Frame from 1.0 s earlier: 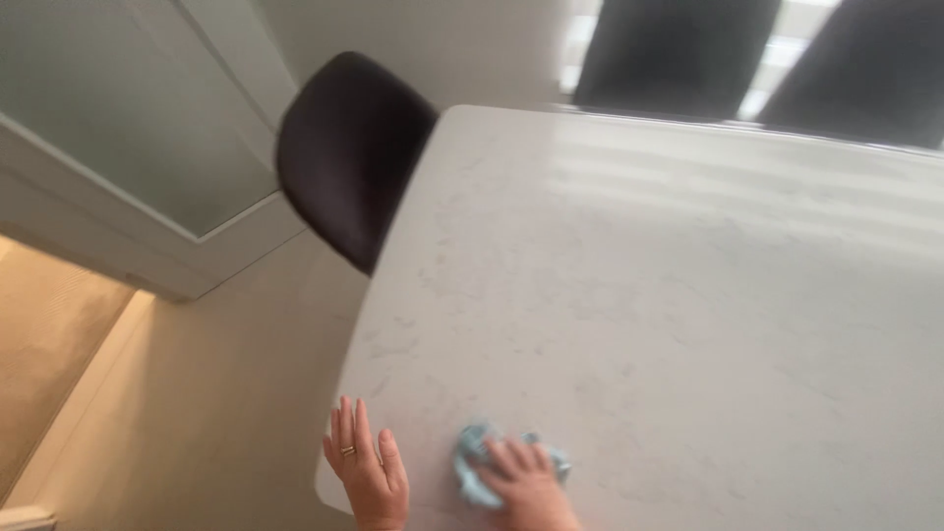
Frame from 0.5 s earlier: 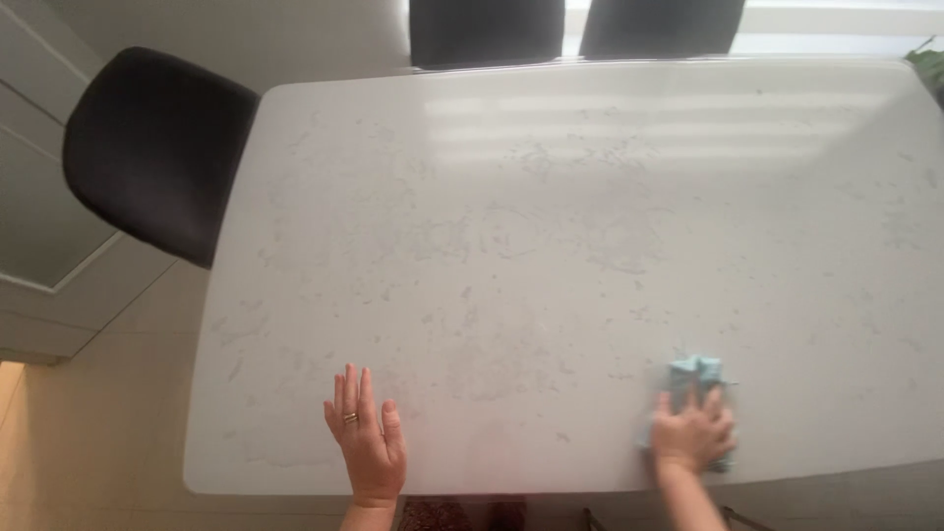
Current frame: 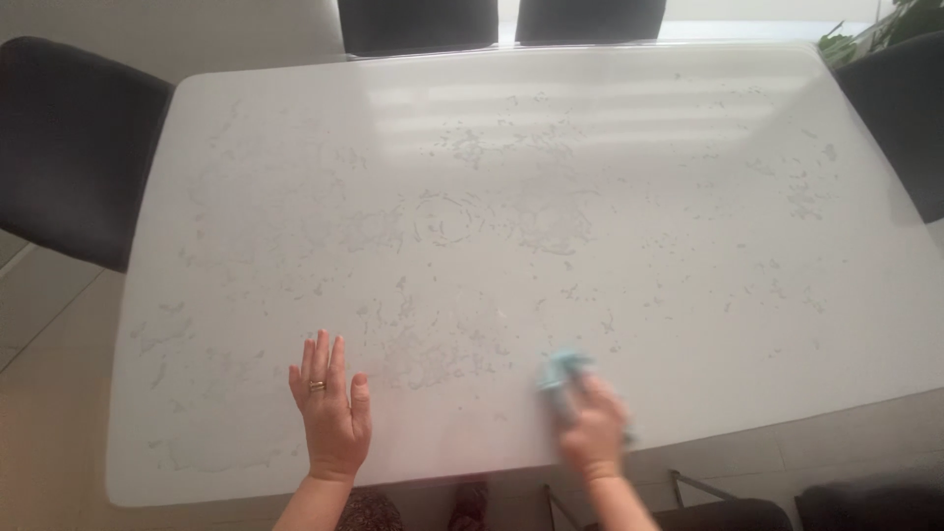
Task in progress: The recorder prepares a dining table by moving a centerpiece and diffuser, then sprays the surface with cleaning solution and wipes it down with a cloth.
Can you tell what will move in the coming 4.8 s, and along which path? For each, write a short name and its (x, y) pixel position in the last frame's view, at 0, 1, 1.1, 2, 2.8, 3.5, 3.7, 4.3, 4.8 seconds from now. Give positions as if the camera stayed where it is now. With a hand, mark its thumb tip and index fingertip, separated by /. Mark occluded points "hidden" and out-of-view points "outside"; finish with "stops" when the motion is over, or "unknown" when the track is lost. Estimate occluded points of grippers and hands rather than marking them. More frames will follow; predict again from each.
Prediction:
light blue cleaning cloth: (575, 389) (192, 448) (182, 451) (304, 209) (263, 85) (188, 198) (193, 272) (424, 299) (380, 353)
left hand: (360, 379)/(341, 340) (58, 395)/(35, 361) (69, 394)/(45, 358) (201, 259)/(173, 230) (227, 273)/(203, 249) (194, 265)/(161, 238) (168, 297)/(134, 269) (137, 372)/(110, 340) (149, 360)/(128, 324)
right hand: (573, 404)/(560, 372) (178, 496)/(151, 452) (150, 506)/(135, 461) (285, 220)/(295, 210) (256, 105)/(252, 76) (187, 225)/(166, 196) (178, 306)/(166, 285) (401, 311)/(418, 281) (367, 377)/(368, 345)

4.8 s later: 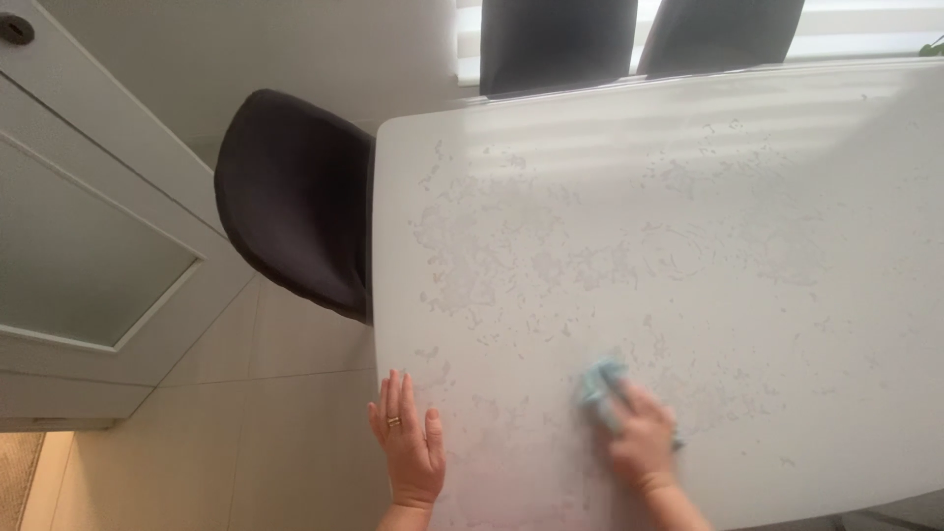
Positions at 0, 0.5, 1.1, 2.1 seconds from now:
light blue cleaning cloth: (617, 397) (528, 409) (569, 342) (590, 393)
left hand: (431, 414)/(409, 377) (460, 399)/(440, 361) (470, 377)/(450, 340) (460, 349)/(442, 316)
right hand: (604, 421)/(601, 389) (529, 444)/(507, 403) (562, 368)/(556, 332) (587, 413)/(563, 386)

